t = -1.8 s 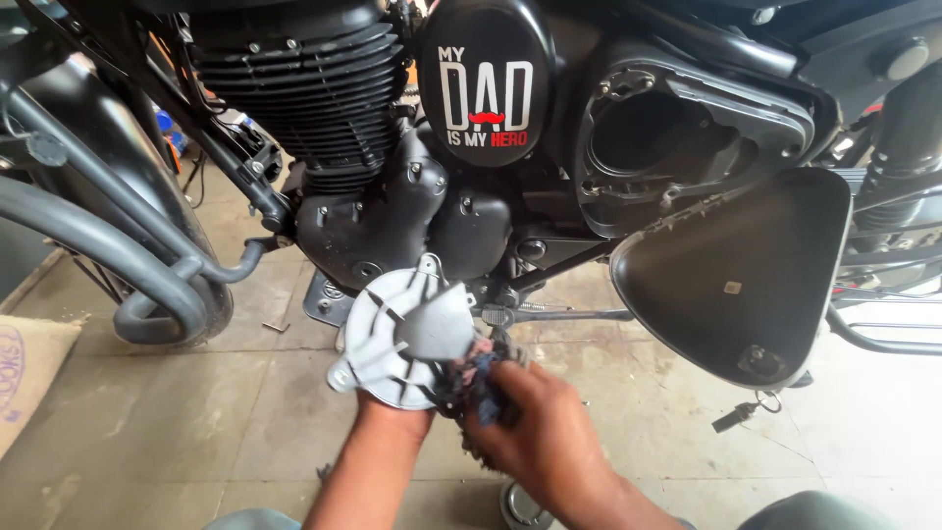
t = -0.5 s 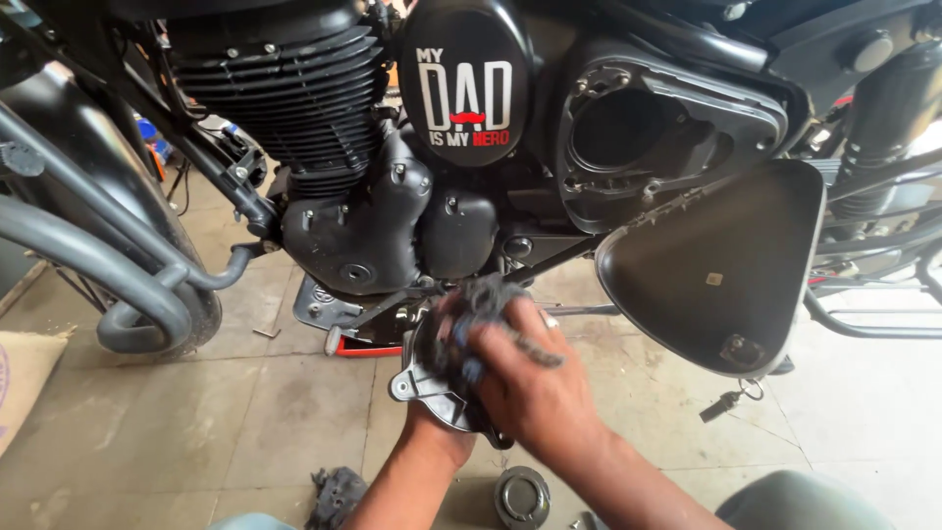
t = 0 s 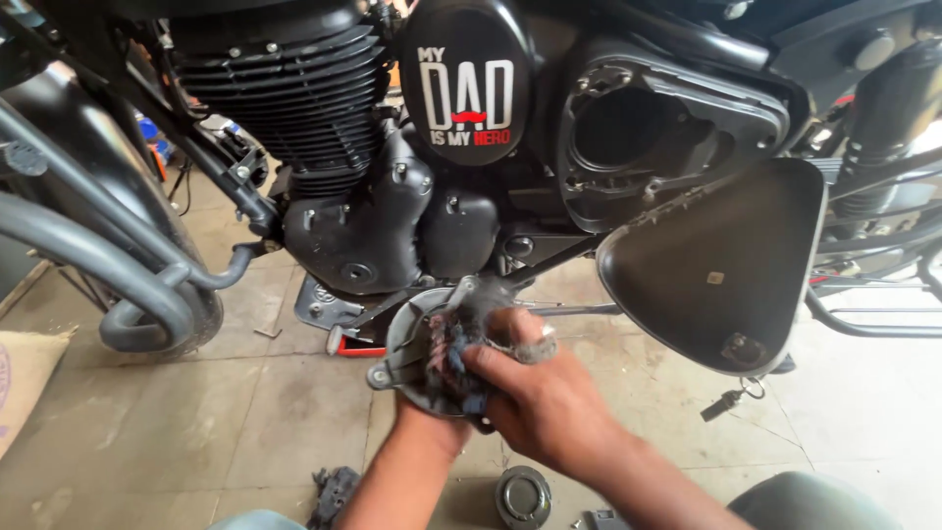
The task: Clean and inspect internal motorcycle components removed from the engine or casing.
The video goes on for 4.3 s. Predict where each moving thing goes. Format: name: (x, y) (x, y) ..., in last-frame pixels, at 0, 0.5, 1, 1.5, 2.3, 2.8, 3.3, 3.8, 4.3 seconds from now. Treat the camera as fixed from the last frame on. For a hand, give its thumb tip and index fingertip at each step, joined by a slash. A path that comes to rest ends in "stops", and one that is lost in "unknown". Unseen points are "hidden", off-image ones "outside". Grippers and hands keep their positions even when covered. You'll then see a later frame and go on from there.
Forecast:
round black ribbed air filter cover: (433, 353) (436, 358) (503, 323) (475, 326) (458, 353) (447, 326) (450, 339) (459, 354) (464, 359)
dirty blue and pink rag: (477, 339) (563, 300) (571, 307) (576, 278) (507, 366) (513, 358) (499, 409) (513, 358) (520, 369)
left hand: (446, 307)/(471, 297) (444, 327)/(460, 304) (402, 285)/(471, 283) (425, 292)/(445, 292) (425, 298)/(449, 309) (406, 280)/(435, 282) (401, 284)/(420, 286) (428, 305)/(450, 310) (436, 305)/(435, 311)
right hand: (497, 377)/(476, 339) (560, 271)/(540, 268) (554, 293)/(551, 288) (562, 286)/(554, 268) (500, 404)/(488, 369) (504, 411)/(500, 373) (515, 443)/(495, 431) (507, 409)/(509, 352) (518, 392)/(533, 385)

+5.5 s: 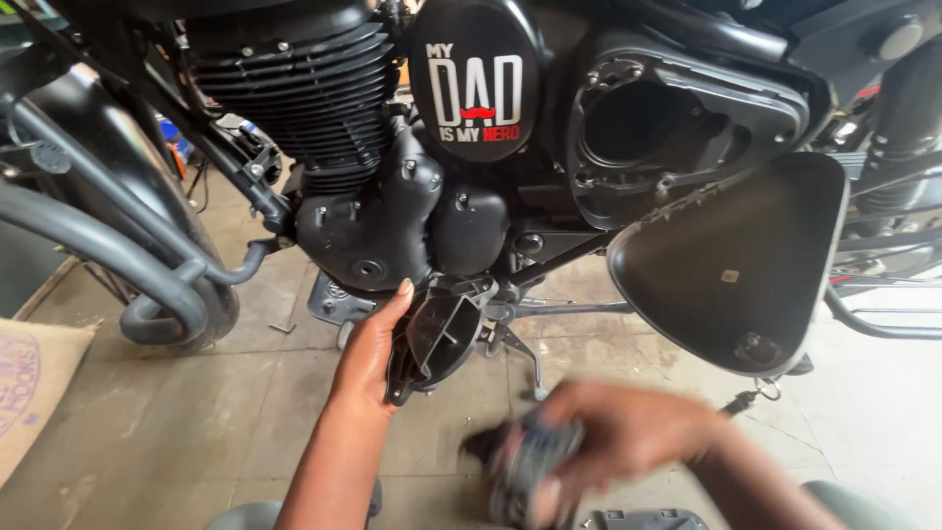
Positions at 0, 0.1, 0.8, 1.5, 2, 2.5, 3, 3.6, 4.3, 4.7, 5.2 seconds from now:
round black ribbed air filter cover: (437, 339) (434, 337) (484, 365) (465, 350) (468, 355) (465, 360) (469, 356) (478, 350) (454, 339) (444, 334) (412, 320)
dirty blue and pink rag: (527, 459) (563, 399) (604, 284) (554, 321) (540, 315) (543, 339) (606, 307) (570, 348) (536, 350) (503, 365) (453, 410)
left hand: (407, 281)/(433, 290) (403, 281)/(431, 288) (453, 292)/(466, 309) (441, 291)/(430, 303) (447, 294)/(430, 302) (446, 299)/(432, 312) (453, 300)/(434, 315) (428, 287)/(431, 315) (405, 293)/(416, 317) (392, 292)/(410, 308) (340, 305)/(367, 315)
right hand: (549, 492)/(507, 475) (571, 365)/(535, 382) (620, 242)/(587, 268) (537, 355)/(522, 328) (544, 372)/(527, 337) (539, 393)/(520, 350) (585, 337)/(581, 312) (542, 334)/(528, 333) (512, 334)/(510, 323) (479, 375)/(476, 351) (440, 404)/(431, 399)

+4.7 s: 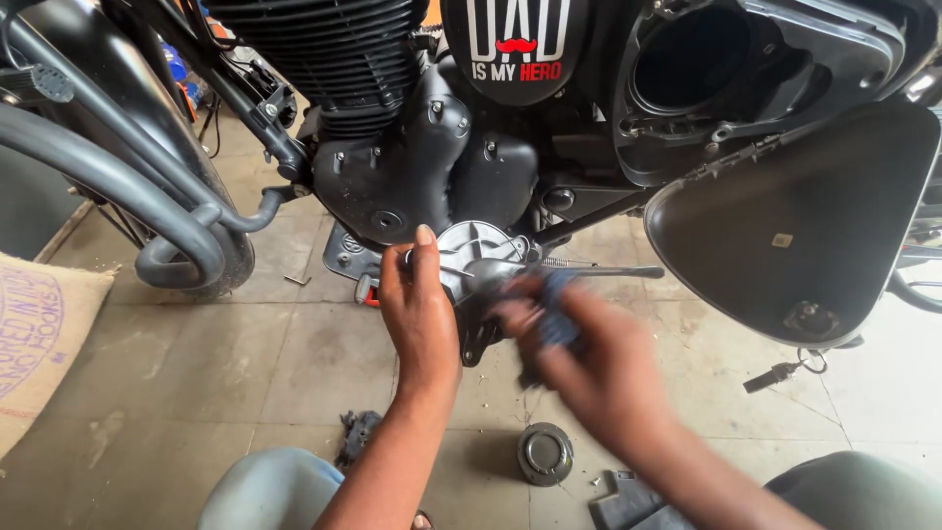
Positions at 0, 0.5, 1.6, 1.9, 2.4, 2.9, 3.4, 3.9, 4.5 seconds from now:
round black ribbed air filter cover: (474, 283) (441, 265) (501, 275) (514, 255) (486, 279) (529, 313) (520, 318) (506, 288) (484, 275)
dirty blue and pink rag: (540, 317) (482, 362) (608, 296) (607, 288) (541, 297) (599, 225) (578, 250) (547, 339) (580, 297)
left hand: (421, 234)/(438, 253) (366, 244)/(393, 257) (416, 228)/(446, 219) (462, 231)/(454, 210) (423, 218)/(492, 219) (468, 247)/(549, 236) (484, 290)/(537, 235) (484, 303)/(501, 182) (416, 241)/(463, 173)
right hand: (515, 326)/(510, 301) (469, 354)/(458, 349) (587, 271)/(557, 270) (579, 276)/(573, 272) (521, 349)/(528, 323) (549, 297)/(541, 247) (580, 303)/(579, 280) (562, 312)/(538, 314) (591, 329)/(578, 304)

